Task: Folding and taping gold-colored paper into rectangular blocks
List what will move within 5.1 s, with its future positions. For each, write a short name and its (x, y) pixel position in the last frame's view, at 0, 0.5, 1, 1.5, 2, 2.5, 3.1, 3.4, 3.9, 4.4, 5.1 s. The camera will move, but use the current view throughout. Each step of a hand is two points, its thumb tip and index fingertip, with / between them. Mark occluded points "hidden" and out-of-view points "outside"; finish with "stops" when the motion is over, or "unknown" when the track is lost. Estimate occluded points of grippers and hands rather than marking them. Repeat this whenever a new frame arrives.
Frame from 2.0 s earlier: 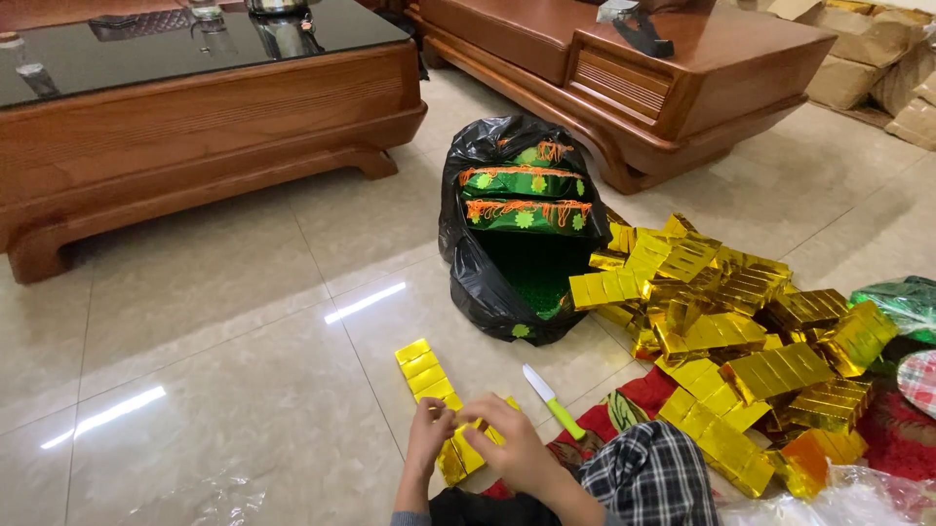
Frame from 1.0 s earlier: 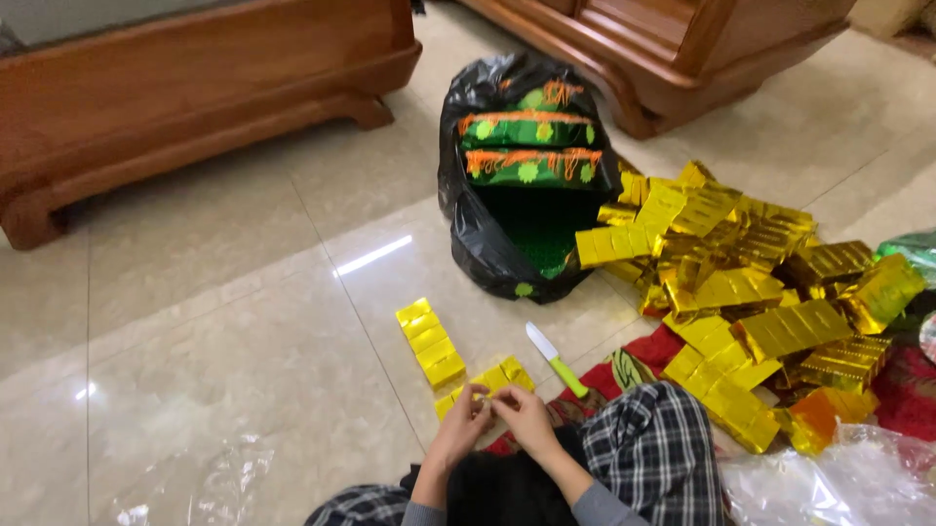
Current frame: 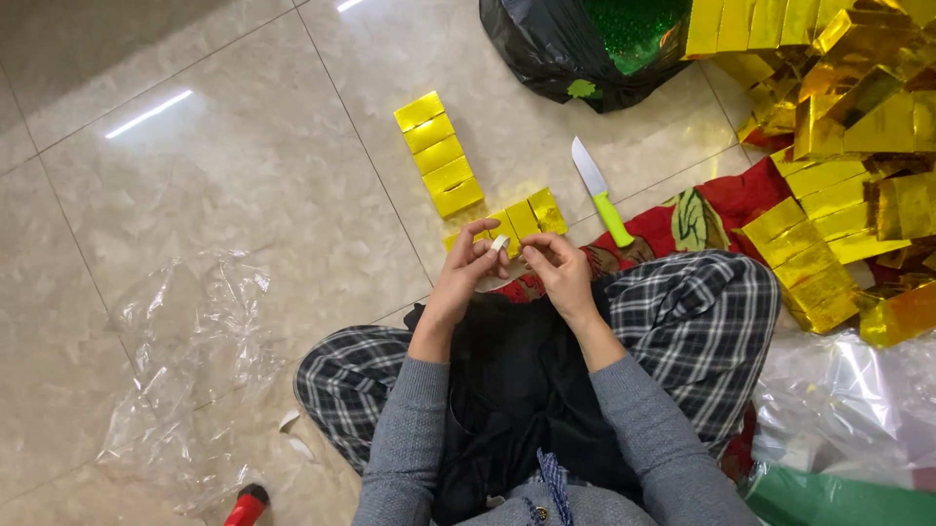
small white tape roll: (499, 245) (492, 270) (486, 276) (495, 268) (498, 269) (495, 274) (488, 268) stops
left hand: (495, 251)/(496, 222) (480, 265)/(487, 238) (476, 270)/(483, 246) (489, 277)/(489, 246) (497, 277)/(496, 244) (492, 276)/(497, 241) (481, 263)/(485, 259) (492, 265)/(493, 259) (491, 266)/(490, 263) (489, 263)/(491, 268) (483, 264)/(490, 263)
right hand: (525, 247)/(524, 240) (501, 279)/(500, 263) (493, 283)/(490, 271) (502, 269)/(500, 262) (504, 264)/(498, 261) (501, 270)/(497, 265) (488, 281)/(492, 265) (487, 277)/(489, 270) stops

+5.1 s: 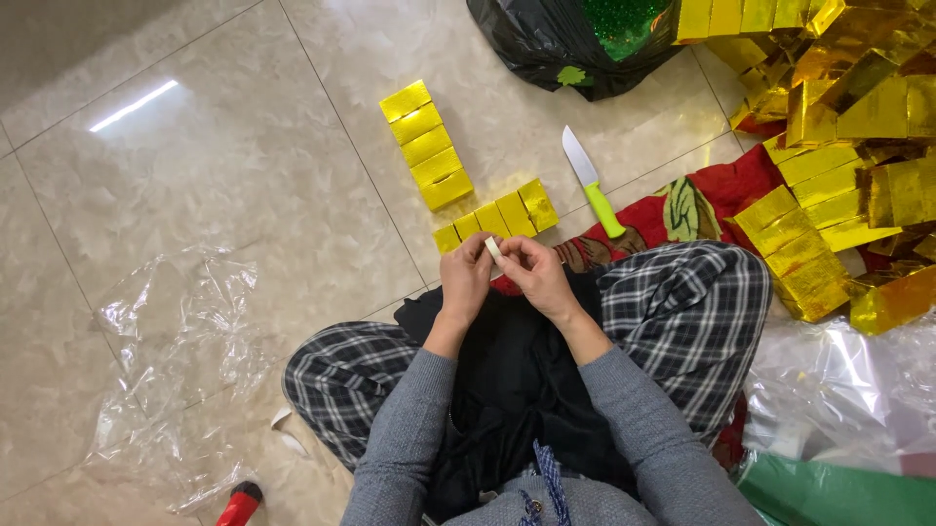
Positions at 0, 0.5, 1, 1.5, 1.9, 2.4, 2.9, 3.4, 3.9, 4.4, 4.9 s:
left hand: (492, 239)/(499, 237) (494, 238)/(501, 248) (497, 242)/(502, 241) (489, 285)/(497, 277) (491, 271)/(498, 267) (485, 242)/(485, 235) (495, 248)/(494, 239) (490, 247)/(489, 232) (493, 244)/(495, 231) (495, 254)/(502, 247) (495, 246)/(492, 234)
right hand: (492, 258)/(495, 254) (492, 253)/(493, 252) (499, 251)/(502, 253) (493, 294)/(479, 281) (494, 288)/(485, 285) (494, 270)/(488, 263) (508, 271)/(505, 271) (523, 260)/(518, 248) (506, 258)/(509, 252) (499, 262)/(501, 260) (509, 244)/(504, 243)

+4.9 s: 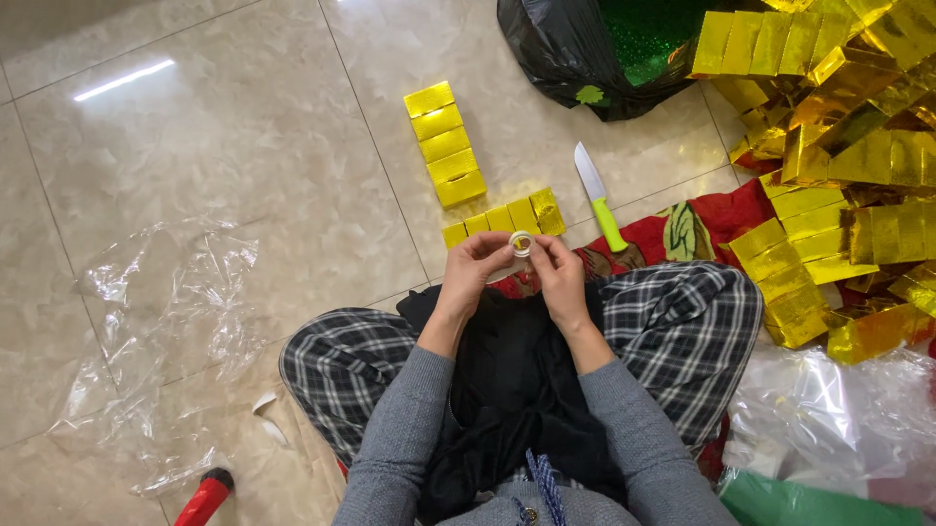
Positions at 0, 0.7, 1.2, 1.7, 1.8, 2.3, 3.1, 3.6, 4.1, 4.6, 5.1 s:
left hand: (515, 245)/(512, 234) (524, 252)/(524, 248) (525, 249)/(524, 248) (532, 260)/(528, 250) (529, 257)/(525, 249) (511, 241)/(515, 241) (507, 235)/(510, 247) (504, 234)/(507, 250) (505, 234)/(503, 249) (501, 234)/(501, 252) (501, 231)/(499, 235)
right hand: (530, 245)/(525, 243) (531, 245)/(519, 247) (528, 244)/(518, 251) (530, 243)/(519, 249) (531, 242)/(521, 248) (518, 247)/(527, 224) (511, 261)/(513, 233) (508, 255)/(513, 231) (511, 254)/(510, 244) (509, 256)/(506, 251) (513, 258)/(506, 251)

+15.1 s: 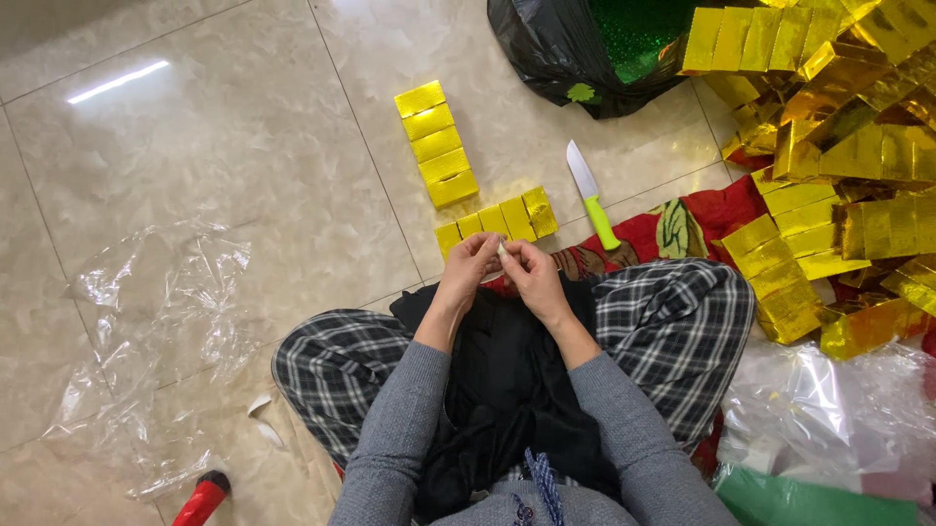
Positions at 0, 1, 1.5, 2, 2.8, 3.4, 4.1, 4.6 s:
left hand: (501, 232)/(506, 238) (501, 235)/(504, 234) (493, 231)/(506, 232) (500, 234)/(509, 230) (497, 231)/(511, 232) (511, 245)/(510, 219) stops

